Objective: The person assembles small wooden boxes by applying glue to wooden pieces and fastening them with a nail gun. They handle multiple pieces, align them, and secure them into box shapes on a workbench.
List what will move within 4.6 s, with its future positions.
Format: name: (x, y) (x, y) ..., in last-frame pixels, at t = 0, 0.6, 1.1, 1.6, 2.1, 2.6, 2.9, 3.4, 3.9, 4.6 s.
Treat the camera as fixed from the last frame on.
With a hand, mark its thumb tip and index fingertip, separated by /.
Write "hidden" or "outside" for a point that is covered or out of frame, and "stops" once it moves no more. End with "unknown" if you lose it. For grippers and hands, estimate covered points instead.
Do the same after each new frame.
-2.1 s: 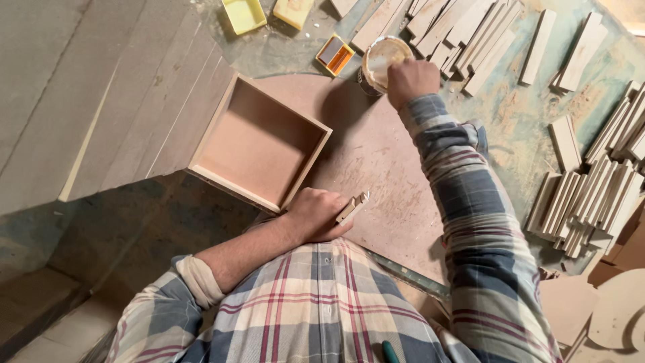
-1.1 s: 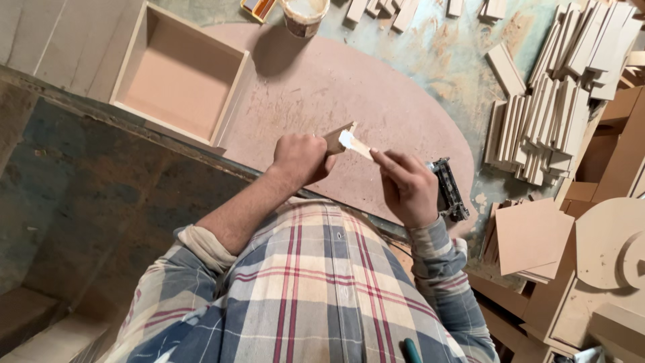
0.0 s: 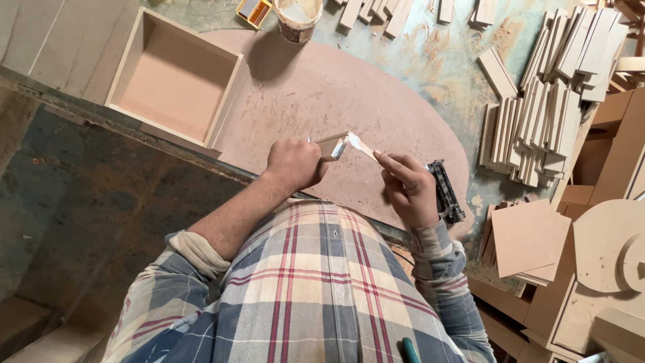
wooden glue spreader stick: (366, 149) (347, 184) (393, 145) (378, 142) (371, 150) (389, 127) (395, 127) (357, 101) outside outside
short grooved wooden side piece: (331, 145) (329, 143) (328, 113) (322, 119) (319, 118) (322, 124) (321, 125) (275, 127) (269, 128) (300, 82)
short grooved wooden side piece: (331, 156) (330, 143) (330, 129) (326, 135) (324, 135) (324, 142) (322, 144) hidden hidden (368, 145)
left hand: (323, 164)/(305, 162) (319, 160)/(302, 159) (312, 113)/(321, 136) (307, 118)/(317, 140) (303, 118)/(316, 139) (307, 123)/(315, 143) (305, 125)/(312, 144) (277, 140)/(286, 154) (282, 140)/(288, 125) (311, 87)/(300, 100)
right hand: (389, 173)/(376, 155) (372, 198)/(358, 186) (393, 171)/(393, 152) (383, 164)/(383, 149) (381, 169)/(377, 153) (392, 150)/(394, 135) (392, 150)/(399, 135) (367, 122)/(368, 100) (338, 41)/(337, 21) (365, 184)/(367, 179)

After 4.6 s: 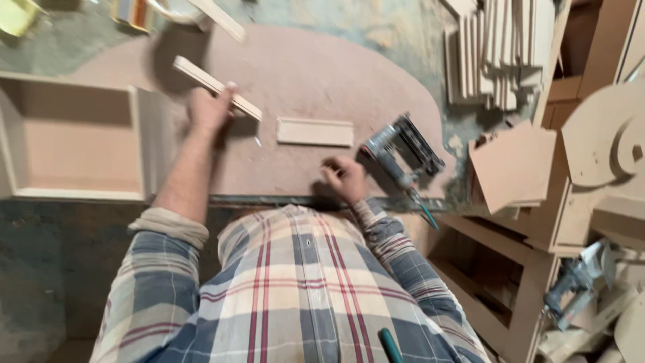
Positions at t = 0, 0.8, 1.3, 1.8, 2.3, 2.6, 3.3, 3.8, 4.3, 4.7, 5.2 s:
short grooved wooden side piece: (217, 88) (213, 80) (213, 80) (213, 80) (213, 80) (213, 80) (213, 80) (213, 80) (213, 80) (231, 93) (252, 187)
short grooved wooden side piece: (315, 132) (295, 123) (304, 124) (304, 124) (304, 124) (317, 108) (314, 110) (317, 113) (317, 112) (300, 158) (300, 158)
thin square MDF panel: (512, 165) (494, 152) (378, 164) (278, 123) (329, 138) (328, 131) (323, 139) (325, 144) (329, 141) (324, 133) (324, 133)
pneumatic nail gun: (403, 154) (403, 154) (403, 154) (411, 129) (421, 138) stops
left hand: (232, 89)/(227, 106) (300, 135)/(302, 102) (341, 176)/(350, 156) (255, 138)/(258, 131) (282, 123)/(271, 108) (282, 117)/(279, 107) (280, 116)/(280, 109) (280, 115)/(282, 108) (283, 116)/(285, 112) (232, 98)/(233, 83) (260, 174)/(265, 177)
right hand: (324, 175)/(325, 168) (452, 176)/(474, 158) (383, 183)/(383, 175) (388, 146)/(418, 128) (353, 128)/(344, 118) (348, 119)/(339, 108) (357, 119)/(352, 107) (356, 120)/(354, 108) (357, 122)/(356, 111) (371, 149)/(375, 143) (321, 226)/(324, 215)

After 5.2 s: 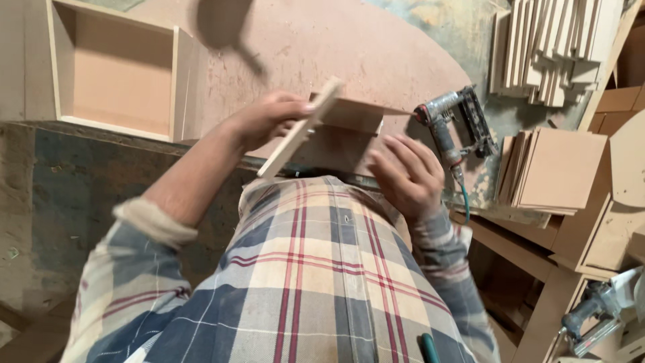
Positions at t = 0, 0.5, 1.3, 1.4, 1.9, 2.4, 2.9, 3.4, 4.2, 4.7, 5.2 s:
short grooved wooden side piece: (300, 128) (369, 141) (339, 138) (343, 135) (388, 145) (348, 104) (349, 106) (348, 107) (336, 114) (356, 123) (356, 123)
thin square MDF panel: (363, 107) (363, 107) (363, 107) (363, 107) (363, 107) (328, 104) (330, 107) (327, 109) (321, 111) (351, 108) (351, 108)
left hand: (311, 112)/(313, 122) (354, 117)/(366, 144) (335, 161)/(327, 139) (338, 168)/(336, 141) (334, 147)/(333, 133) (307, 107)/(313, 99) (309, 107)/(315, 100) (309, 108)/(317, 99) (305, 106)/(311, 99) outside outside
right hand: (367, 166)/(373, 151) (386, 168)/(382, 154) (346, 140)/(353, 135) (346, 140)/(348, 137) (377, 150)/(384, 126) (354, 118)/(331, 102) (352, 121)/(328, 103) (347, 122)/(327, 107) (307, 137)/(316, 65) (365, 116)/(392, 53) (493, 19)/(506, 12)

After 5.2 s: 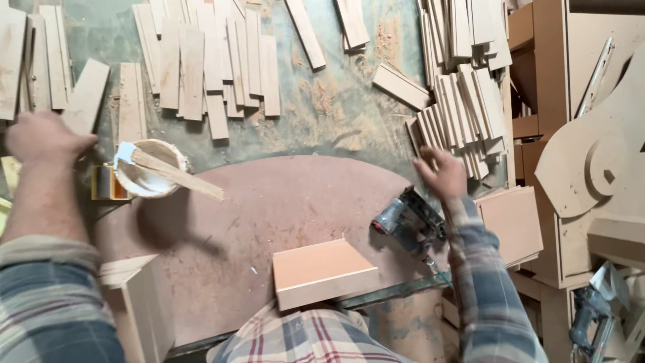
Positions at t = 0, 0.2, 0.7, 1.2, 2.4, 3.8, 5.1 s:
short grooved wooden side piece: (328, 288) (328, 288) (328, 288) (328, 288) (328, 288) (314, 296) (322, 300)
long wooden side piece: (86, 98) (53, 102) (35, 113) (9, 129) (213, 333) (260, 305) (264, 306)
long wooden side piece: hidden hidden hidden (447, 210) (370, 290) (366, 290) (377, 292)
left hand: (95, 139)/(56, 132) (92, 151)/(55, 147) (110, 125)/(71, 119) (21, 129)/(27, 138) (251, 332)/(236, 324) (276, 323)/(254, 298) (258, 319)/(264, 295)
right hand: (415, 157)/(424, 146) (416, 91)/(429, 84) (442, 78)/(456, 61) (422, 220)/(420, 206) (349, 299)/(351, 296) (339, 306)/(342, 301) (340, 306)/(338, 296)

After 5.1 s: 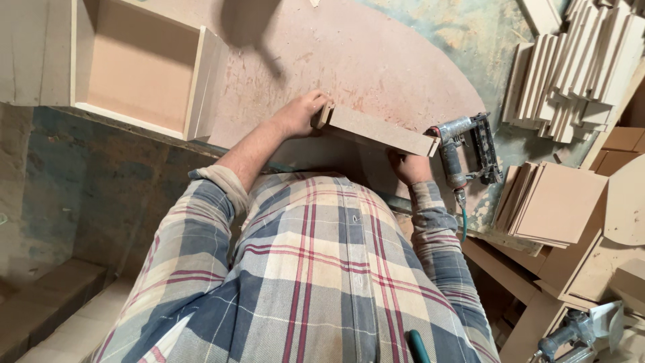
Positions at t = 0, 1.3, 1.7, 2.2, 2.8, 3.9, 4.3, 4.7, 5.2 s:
short grooved wooden side piece: (381, 131) (385, 124) (387, 122) (383, 121) (353, 147) hidden hidden hidden hidden
long wooden side piece: (433, 147) (430, 148) (431, 141) (428, 138) (389, 90) (391, 79) (378, 85) (385, 83) (395, 83)
left hand: (312, 126)/(331, 103) (338, 123)/(334, 102) (340, 125)/(334, 100) (332, 126)/(329, 87) (342, 116)/(341, 114) (362, 140)/(374, 128) (354, 130)/(364, 120) (351, 133)/(367, 124) (364, 139)/(372, 133)
right hand: (390, 150)/(392, 140) (404, 150)/(415, 133) (405, 149)/(405, 141) (400, 153)/(400, 141) (380, 136)/(396, 143) outside/(457, 348) (387, 142)/(399, 119) (382, 140)/(382, 131) (435, 157)/(472, 143)

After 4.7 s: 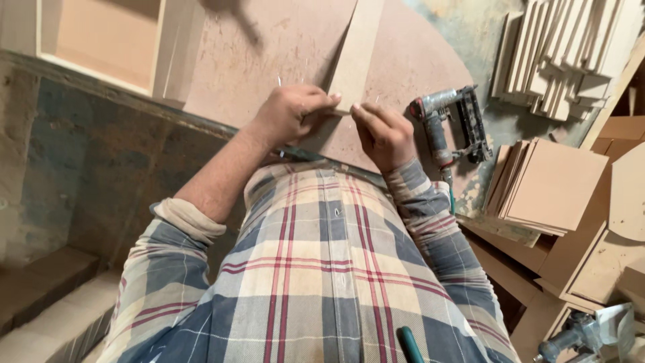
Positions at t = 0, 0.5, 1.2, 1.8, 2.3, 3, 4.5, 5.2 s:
thin square MDF panel: hidden hidden (336, 53) (331, 56) (332, 53) (328, 49) (346, 62) (317, 51)
long wooden side piece: hidden hidden hidden (313, 56) (312, 58) (305, 55) (303, 55) (338, 49)
long wooden side piece: (358, 52) (368, 51) (355, 55) (353, 65) (355, 60) (350, 55) (394, 64) hidden
pneumatic nail gun: (450, 126) (452, 122) (404, 172) (389, 172) (388, 170) (379, 162) (417, 138) (417, 138)
left hand: (324, 110)/(340, 99) (337, 115)/(346, 109) (339, 121)/(333, 122) (337, 122)/(332, 122) (337, 119)/(339, 118) (323, 139)/(349, 94) (304, 100)/(307, 83) (307, 115)/(319, 109)
right hand: (357, 117)/(355, 106) (423, 134)/(461, 119) (417, 164)/(402, 171) (407, 164)/(395, 187) (408, 163)/(394, 181) (393, 157)/(383, 174) (371, 127)/(386, 104) (329, 120)/(331, 107)

